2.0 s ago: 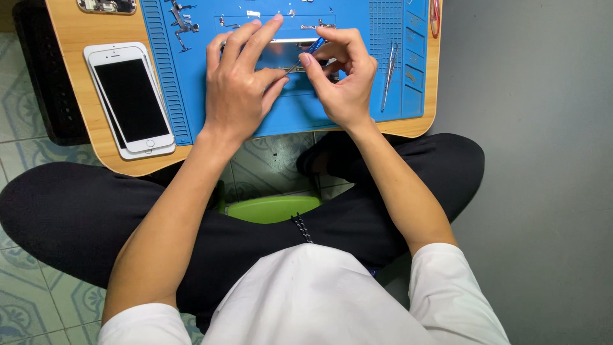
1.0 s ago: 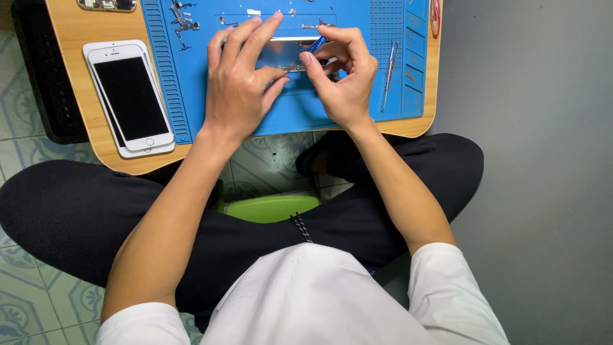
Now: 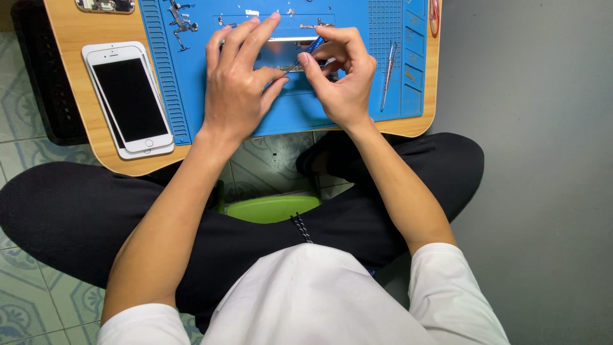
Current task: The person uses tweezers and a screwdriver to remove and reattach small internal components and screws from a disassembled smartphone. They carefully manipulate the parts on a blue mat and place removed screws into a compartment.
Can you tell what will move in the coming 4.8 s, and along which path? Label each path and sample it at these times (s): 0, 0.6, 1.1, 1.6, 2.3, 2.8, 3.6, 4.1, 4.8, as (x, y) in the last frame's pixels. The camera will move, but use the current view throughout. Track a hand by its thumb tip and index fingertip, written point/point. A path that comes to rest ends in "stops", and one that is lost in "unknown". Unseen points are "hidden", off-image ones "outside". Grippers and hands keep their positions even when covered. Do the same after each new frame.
blue precision screwdriver: (311, 48) (311, 50) (301, 52) (298, 51) (298, 52) (298, 52) hidden hidden hidden
left hand: (289, 74)/(278, 79) (279, 61)/(269, 76) (275, 54)/(266, 70) (279, 57)/(269, 69) (279, 58)/(271, 72) (277, 58)/(269, 73) (270, 55)/(271, 70) (266, 60)/(270, 75) (278, 58)/(272, 66)
right hand: (303, 54)/(317, 34) (304, 54)/(317, 35) (296, 57)/(305, 40) (294, 58)/(301, 42) (293, 58)/(300, 42) (292, 57)/(299, 43) (289, 47)/(287, 38) (289, 49)/(281, 38) (276, 45)/(277, 41)

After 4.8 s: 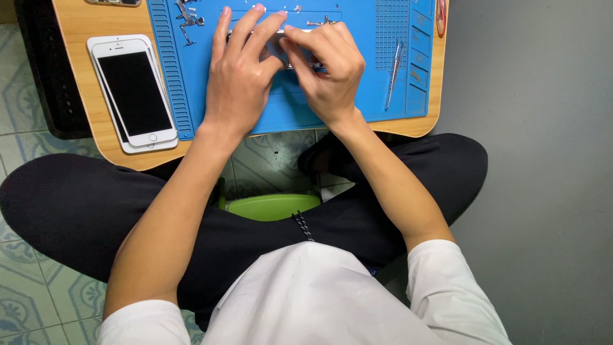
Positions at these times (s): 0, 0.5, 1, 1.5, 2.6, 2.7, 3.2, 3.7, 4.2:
left hand: (285, 52)/(279, 61) (276, 49)/(280, 66) (275, 49)/(281, 68) (276, 51)/(282, 67) (265, 60)/(275, 48) (263, 57)/(275, 46) stops
right hand: (285, 38)/(286, 34) (290, 38)/(293, 34) (288, 38)/(292, 34) (294, 39)/(292, 29) (292, 39)/(288, 33) (291, 41)/(285, 34) (291, 38)/(293, 43) (291, 39)/(293, 37) (291, 40)/(295, 46)

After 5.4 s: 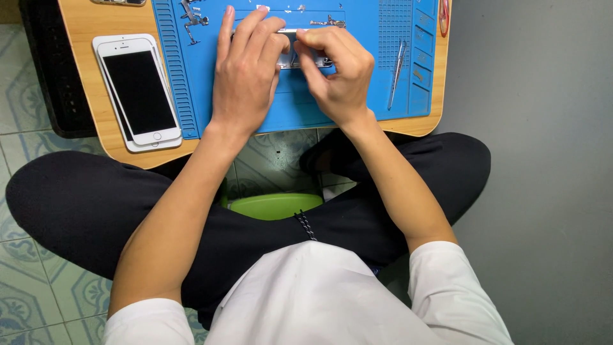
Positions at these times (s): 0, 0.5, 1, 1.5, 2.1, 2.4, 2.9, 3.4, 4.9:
blue precision screwdriver: (296, 47) (298, 44) (334, 34) (412, 16) (430, 1) (418, 4) (411, 9) (410, 3) (410, 3)
left hand: (269, 54)/(283, 49) (270, 53)/(283, 50) (276, 52)/(280, 62) (280, 57)/(290, 65) (275, 55)/(287, 68) (275, 56)/(284, 66) (280, 54)/(289, 70) (287, 58)/(291, 67) (269, 60)/(265, 55)
right hand: (302, 42)/(299, 41) (297, 39)/(300, 41) (326, 27)/(337, 14) (420, 4)/(426, 15) (433, 10)/(436, 14) (419, 14)/(419, 20) (408, 19)/(409, 22) (397, 48)/(407, 66) (397, 71)/(400, 71)

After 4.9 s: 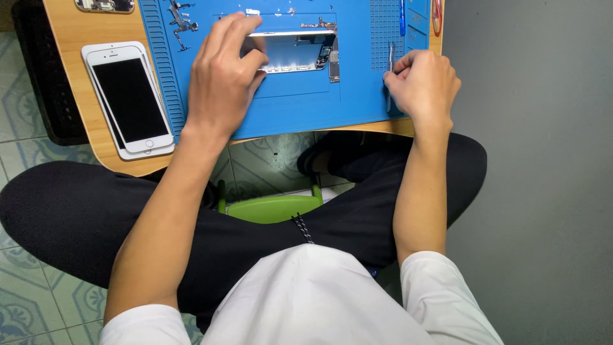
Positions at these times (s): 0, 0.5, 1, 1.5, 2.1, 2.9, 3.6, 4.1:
open silver smartphone housing: (281, 52) (280, 53) (280, 60) (276, 63) (276, 66) stops
curved metal tweezers: (391, 77) (383, 50) (399, 20) outside outside outside outside (316, 39)
left hand: (262, 67)/(257, 64) (246, 58)/(252, 70) (259, 56)/(260, 36) (263, 57)/(265, 47) (262, 62)/(265, 52) (263, 61)/(265, 50) (266, 50)/(270, 43) (269, 49)/(267, 30)
right hand: (391, 74)/(395, 74) (386, 53)/(386, 55) (398, 24)/(396, 17) outside outside outside outside (320, 40)/(315, 37)

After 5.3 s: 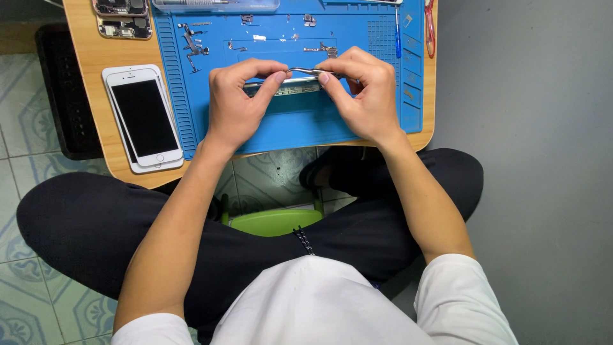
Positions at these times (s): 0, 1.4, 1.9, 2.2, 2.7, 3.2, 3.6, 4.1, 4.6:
open silver smartphone housing: (286, 87) (285, 86) (285, 86) (285, 86) (287, 76) stops
curved metal tweezers: (320, 73) (321, 71) (321, 71) (320, 70) (339, 88) (316, 98) (314, 99) (331, 93) (323, 94)
left hand: (283, 71)/(288, 71) (283, 71)/(287, 71) (282, 71)/(287, 72) (282, 71)/(288, 71) (276, 76)/(280, 56) (268, 77)/(276, 46) (268, 79)/(276, 48) (279, 85)/(277, 52) (274, 78)/(276, 56)
right hand: (320, 71)/(315, 70) (322, 69)/(319, 66) (322, 71)/(318, 67) (322, 69)/(318, 67) (339, 86)/(337, 87) (318, 97)/(313, 94) (314, 96)/(311, 96) (328, 94)/(325, 91) (322, 93)/(319, 93)

